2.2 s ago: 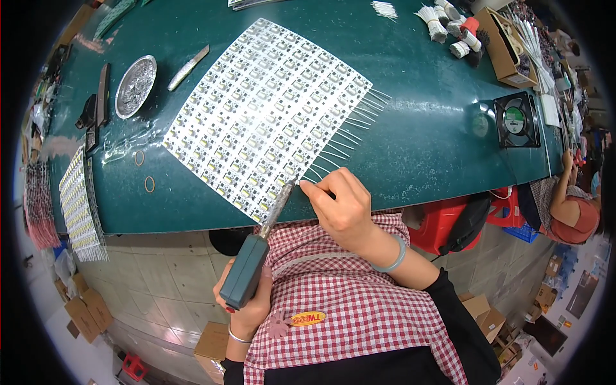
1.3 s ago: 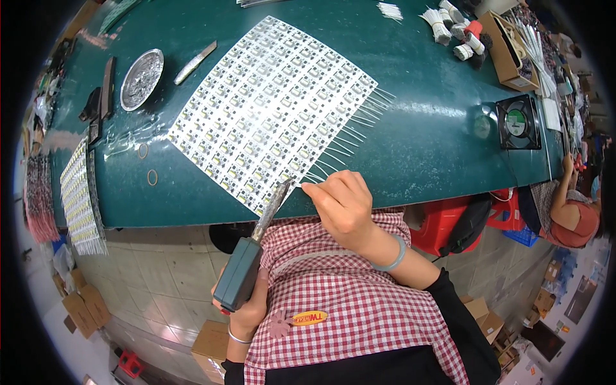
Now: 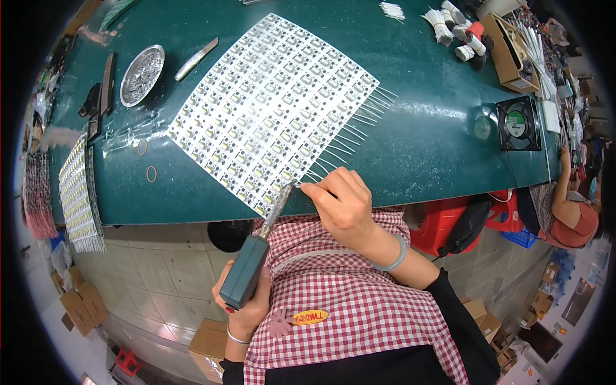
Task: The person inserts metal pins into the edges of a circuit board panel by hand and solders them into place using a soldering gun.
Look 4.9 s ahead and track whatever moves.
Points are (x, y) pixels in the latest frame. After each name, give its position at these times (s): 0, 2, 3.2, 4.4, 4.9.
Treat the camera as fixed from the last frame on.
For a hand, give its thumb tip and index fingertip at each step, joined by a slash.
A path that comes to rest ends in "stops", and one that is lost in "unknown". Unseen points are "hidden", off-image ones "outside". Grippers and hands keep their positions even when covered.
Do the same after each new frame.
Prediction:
dark green soldering gun: (250, 258) (248, 260) (242, 268) (241, 270) (246, 268)
small bunch of white wire pins: (299, 185) (297, 186) (293, 193) stops
right hand: (315, 193)/(308, 186) (310, 196)/(304, 189) (306, 201)/(300, 196) stops

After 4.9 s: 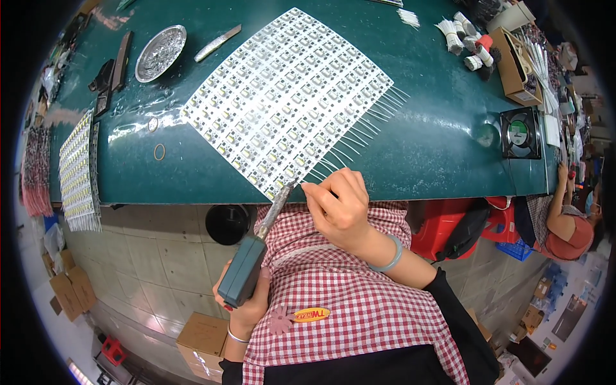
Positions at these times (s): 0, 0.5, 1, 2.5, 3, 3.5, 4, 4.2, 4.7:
dark green soldering gun: (248, 257) (246, 257) (241, 258) (239, 261) (245, 260) (244, 262) (236, 260) (229, 253) (229, 244)
left hand: (267, 272)/(251, 257) (265, 272)/(250, 259) (261, 273)/(247, 259) (259, 273)/(248, 261) (261, 273)/(251, 266) (261, 273)/(252, 268) (257, 271)/(241, 257) (246, 263)/(230, 250) (243, 250)/(230, 239)
right hand: (311, 193)/(308, 187) (312, 190)/(308, 187) (311, 193)/(310, 188) (303, 191)/(303, 189) (303, 189)/(302, 189) (303, 191)/(302, 191) (305, 194)/(306, 192) (357, 131)/(360, 129) (409, 28)/(410, 25)

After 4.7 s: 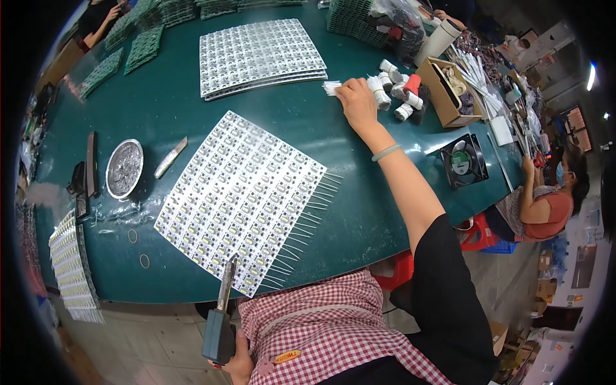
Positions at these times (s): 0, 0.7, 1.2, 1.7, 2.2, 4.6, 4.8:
dark green soldering gun: (220, 325) (211, 326) (220, 343) (238, 343) (240, 341) (234, 349) (236, 348)
a few white wire pins: (336, 90) (330, 131) (263, 282) (264, 282) (264, 283) hidden (263, 286)
left hand: (234, 329)/(220, 321) (239, 341)/(218, 323) (246, 351)/(223, 339) (255, 350)/(241, 342) (255, 349)/(247, 345) (252, 354)/(243, 349) (255, 354)/(239, 345)
right hand: (340, 95)/(340, 92) (336, 138)/(335, 137) (275, 285)/(267, 283) stops

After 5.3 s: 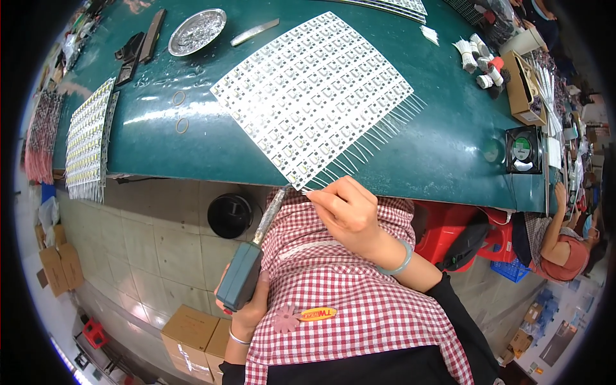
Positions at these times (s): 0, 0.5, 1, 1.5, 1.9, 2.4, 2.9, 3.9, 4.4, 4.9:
dark green soldering gun: (244, 263) (248, 262) (252, 261) (242, 265) (249, 260) (251, 260) (242, 263) (238, 254) (242, 251) (239, 256)
a few white wire pins: (305, 193) (302, 191) (302, 192) (301, 191) (304, 191) (304, 192) (303, 192) (291, 177) stops
left hand: (264, 275)/(249, 261) (265, 274)/(253, 264) (265, 273)/(256, 268) (262, 275)/(249, 266) (265, 273)/(253, 263) (265, 273)/(256, 267) (264, 275)/(250, 263) (258, 269)/(243, 252) (258, 262)/(247, 251) (258, 264)/(247, 256)
right hand: (317, 199)/(314, 194) (312, 198)/(310, 192) (313, 197)/(310, 193) (312, 197)/(309, 193) (315, 198)/(311, 194) (315, 199)/(311, 194) (314, 198)/(311, 194) (301, 182)/(297, 176) (302, 181)/(299, 174) unknown

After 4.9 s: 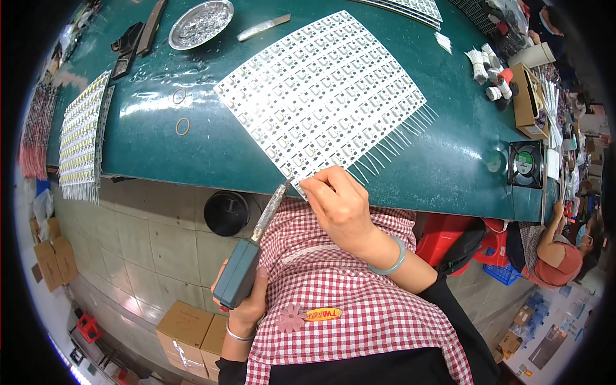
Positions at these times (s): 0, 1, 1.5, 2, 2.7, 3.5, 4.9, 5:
dark green soldering gun: (242, 261) (243, 259) (245, 257) (238, 262) (226, 234) (222, 131) (325, 107) (334, 118)
small bunch of white wire pins: hidden hidden hidden hidden hidden (432, 41) (411, 100) (411, 101)
left hand: (262, 270)/(250, 262) (260, 270)/(249, 258) (261, 269)/(250, 258) (257, 271)/(244, 261) (256, 247)/(235, 226) (247, 128)/(240, 102) (350, 140)/(327, 109) (354, 148)/(336, 124)

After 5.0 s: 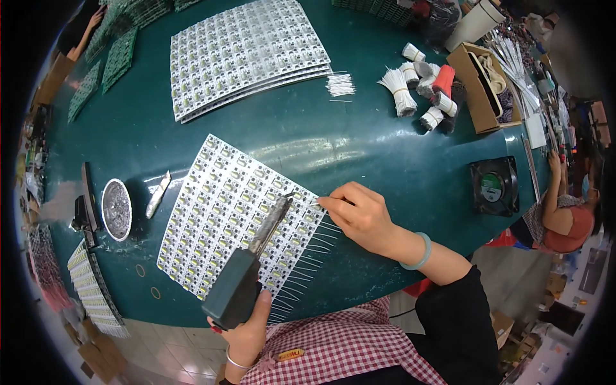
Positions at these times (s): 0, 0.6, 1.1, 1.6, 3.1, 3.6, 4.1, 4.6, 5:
dark green soldering gun: (240, 273) (256, 271) (261, 269) (253, 275) (244, 275) (256, 272) (259, 270) (251, 276) (249, 277)
small bunch of white wire pins: (317, 201) (316, 200) (318, 200) (317, 200) (315, 209) (315, 209) (315, 210) (316, 210) (311, 214)
left hand: (264, 293)/(244, 277) (273, 288)/(262, 281) (274, 286)/(265, 281) (274, 290)/(259, 283) (266, 289)/(251, 280) (270, 286)/(261, 280) (272, 285)/(265, 281) (269, 294)/(250, 281) (267, 290)/(257, 285)
right hand: (329, 208)/(324, 201) (331, 208)/(326, 200) (331, 208)/(325, 200) (331, 208)/(325, 199) (327, 219)/(321, 210) (327, 225)/(322, 209) stops

